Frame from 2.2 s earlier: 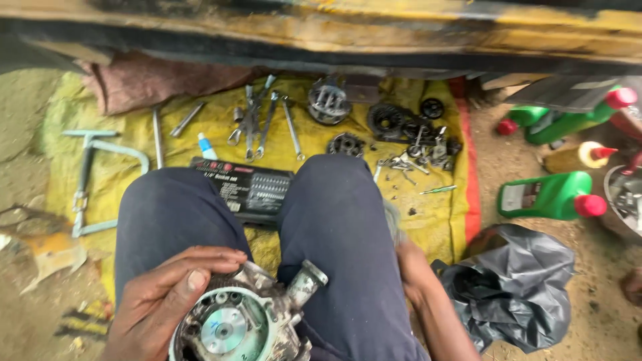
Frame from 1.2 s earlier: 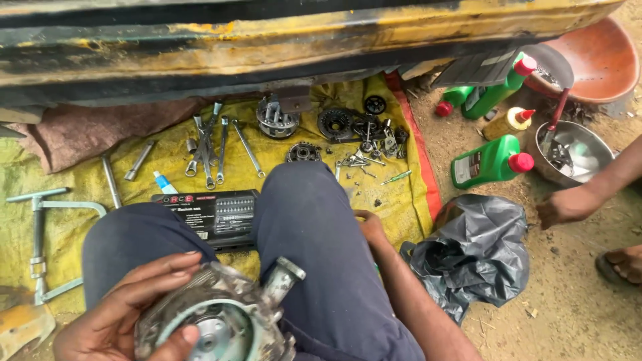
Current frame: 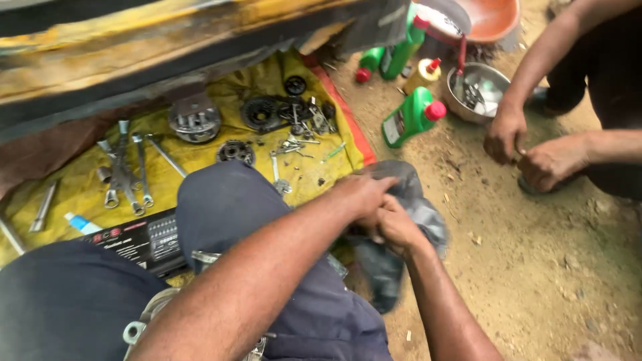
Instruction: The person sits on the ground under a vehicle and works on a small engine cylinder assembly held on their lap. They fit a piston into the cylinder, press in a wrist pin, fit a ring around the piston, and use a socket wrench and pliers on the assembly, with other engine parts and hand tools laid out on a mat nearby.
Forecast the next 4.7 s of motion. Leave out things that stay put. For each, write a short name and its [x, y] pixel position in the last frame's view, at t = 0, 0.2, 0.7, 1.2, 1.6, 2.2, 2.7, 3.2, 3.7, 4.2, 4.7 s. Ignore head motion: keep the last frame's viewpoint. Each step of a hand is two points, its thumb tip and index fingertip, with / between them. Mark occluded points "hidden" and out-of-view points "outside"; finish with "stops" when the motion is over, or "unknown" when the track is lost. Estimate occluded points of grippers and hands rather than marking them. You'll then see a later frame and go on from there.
black plastic bag: [399, 231] [396, 224] [398, 224] [409, 238] [409, 253] [410, 250] [410, 249] [395, 241] [405, 243] [401, 244] [407, 247]
left hand: [378, 240]/[389, 177] [368, 204]/[369, 194] [384, 186]/[414, 182] [396, 171]/[386, 161] [429, 195]/[423, 180] [418, 160]/[412, 152] [419, 158]/[415, 147] [412, 168]/[411, 158] [411, 174]/[410, 163] [410, 175]/[406, 165] [423, 174]/[420, 159]
right hand: [368, 206]/[361, 201] [378, 213]/[374, 210] [425, 214]/[467, 173] [408, 266]/[407, 261] [390, 233]/[388, 222] [382, 213]/[381, 203] [405, 239]/[406, 228] [376, 171]/[374, 160] [387, 242]/[380, 237] [392, 172]/[385, 166] [392, 198]/[392, 189]

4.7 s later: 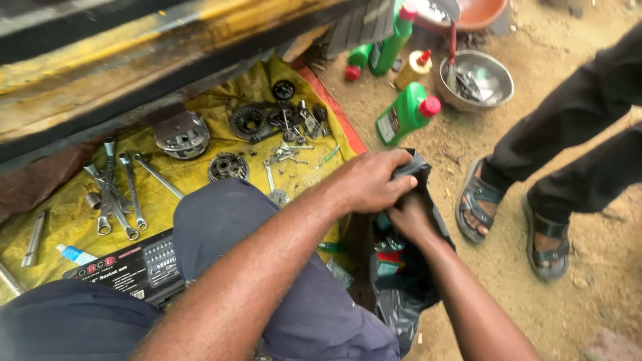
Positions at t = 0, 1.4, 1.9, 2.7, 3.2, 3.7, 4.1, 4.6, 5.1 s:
metal engine cylinder head: [252, 357] [252, 357] [252, 357] [252, 357] [252, 357] [252, 357] [233, 360] [196, 356] outside
black plastic bag: [403, 259] hidden [260, 327] stops
small clear plastic parts packet: hidden [228, 272] [118, 263] outside outside stops
small steel rocker arm: hidden hidden hidden [179, 281] [153, 343] [146, 338] outside outside outside
left hand: [414, 183]/[410, 166] [33, 288]/[76, 295] outside outside outside [153, 358]/[143, 327] outside outside outside
right hand: [387, 204]/[386, 194] [64, 352]/[119, 329] [240, 192]/[256, 185] [155, 278]/[147, 262] [146, 249]/[98, 293] [154, 249]/[119, 279] outside outside/[80, 353] outside

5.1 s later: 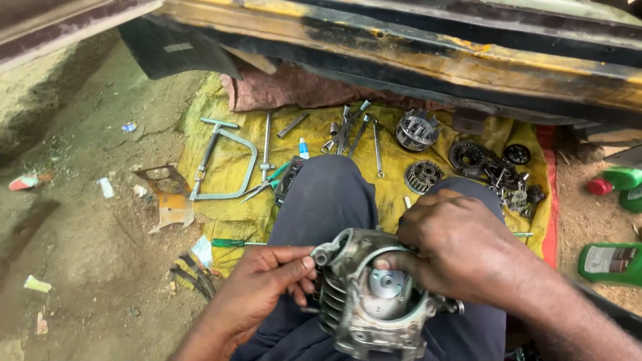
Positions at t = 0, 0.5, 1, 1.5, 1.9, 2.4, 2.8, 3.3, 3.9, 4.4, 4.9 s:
metal engine cylinder head: [373, 293] [392, 301] [396, 292] [395, 273] [386, 283] [393, 287] [394, 288] [395, 293] [400, 298] [396, 298] [386, 295]
small steel rocker arm: [323, 254] [353, 250] hidden hidden hidden hidden hidden hidden hidden hidden hidden
short steel pin: hidden hidden hidden hidden hidden hidden [462, 301] [466, 308] [469, 315] [438, 296] [405, 275]
left hand: [310, 264]/[323, 257] [345, 254]/[348, 258] [351, 252]/[358, 246] [353, 234]/[364, 226] [347, 240]/[354, 232] [353, 241]/[363, 236] [350, 244]/[355, 235] [353, 248]/[360, 241] [360, 262]/[375, 254] [355, 260]/[370, 254] [356, 255]/[369, 249]
right hand: [383, 265]/[414, 250] [426, 283]/[422, 251] [457, 322]/[453, 271] [442, 284]/[441, 274] [435, 299]/[436, 292] [443, 307]/[442, 303] [446, 307]/[445, 303] [448, 316]/[447, 312] [456, 323]/[453, 320] [494, 292]/[493, 272] [407, 290]/[418, 286]

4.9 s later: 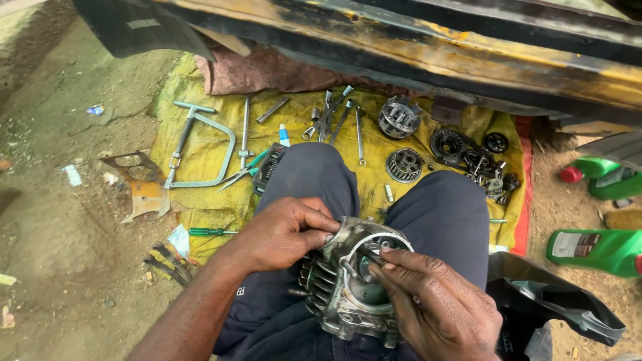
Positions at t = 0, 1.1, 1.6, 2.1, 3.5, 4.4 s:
metal engine cylinder head: [356, 279] [356, 278] [360, 265] [343, 259] [345, 269] [348, 263]
slim green tester screwdriver: [498, 221] [498, 221] [498, 221] [494, 218] [373, 241] [394, 212]
left hand: [328, 239]/[341, 233] [330, 236]/[338, 229] [326, 224]/[338, 216] [296, 224]/[313, 223] [350, 287]/[349, 206] [347, 284]/[344, 210]
right hand: [376, 274]/[387, 268] [366, 282]/[369, 250] [474, 248]/[479, 239] [502, 225]/[497, 214] [370, 251]/[381, 211] [408, 208]/[420, 174]

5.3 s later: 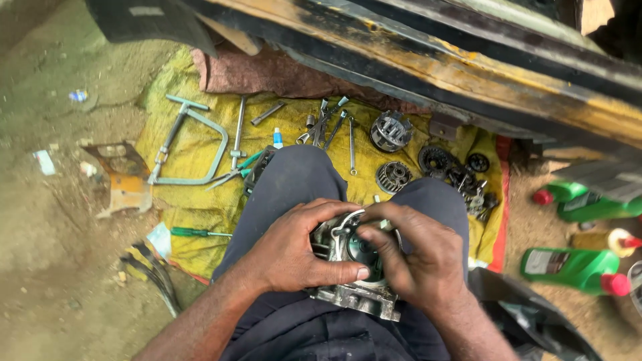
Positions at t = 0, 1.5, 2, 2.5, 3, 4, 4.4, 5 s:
metal engine cylinder head: [356, 261] [348, 266] [355, 274] [361, 276] [368, 274] [382, 284] [383, 292] [369, 282]
small steel rocker arm: hidden hidden hidden hidden [487, 242] [427, 244] [404, 261] [402, 257]
left hand: [361, 278]/[360, 214] [344, 249]/[340, 224] [365, 256]/[355, 224] [366, 266]/[360, 225] [379, 278]/[383, 221] [395, 283]/[408, 235] [406, 281]/[406, 259] [396, 280]/[383, 271]
right hand: [365, 230]/[370, 211] [451, 251]/[459, 251] [420, 238]/[414, 235] [458, 252]/[454, 254] [498, 253]/[498, 239] [438, 256]/[438, 235] [420, 270]/[414, 259] [416, 273]/[410, 255]

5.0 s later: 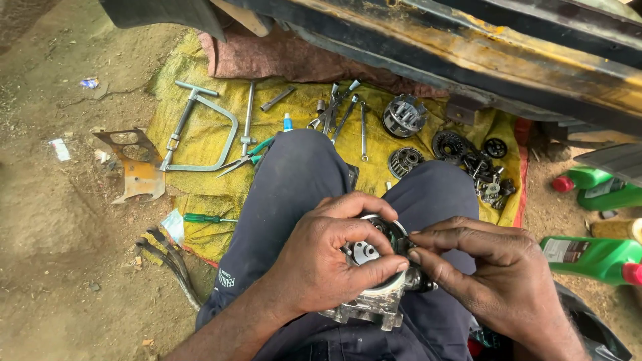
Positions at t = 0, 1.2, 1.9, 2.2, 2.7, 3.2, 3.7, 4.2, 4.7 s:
left hand: [401, 270]/[386, 259] [361, 270]/[366, 232] [361, 268]/[367, 226] [361, 264]/[367, 226] [362, 256]/[366, 231] [357, 257]/[367, 237] [357, 262]/[366, 237] [359, 263]/[368, 238] [361, 261]/[368, 245]
right hand: [422, 261]/[416, 243] [394, 263]/[381, 229] [385, 248]/[386, 230] [383, 244]/[381, 226] [387, 244]/[385, 225] [389, 246]/[392, 232] [384, 235]/[401, 248] [387, 238]/[399, 241] [388, 235]/[404, 249]

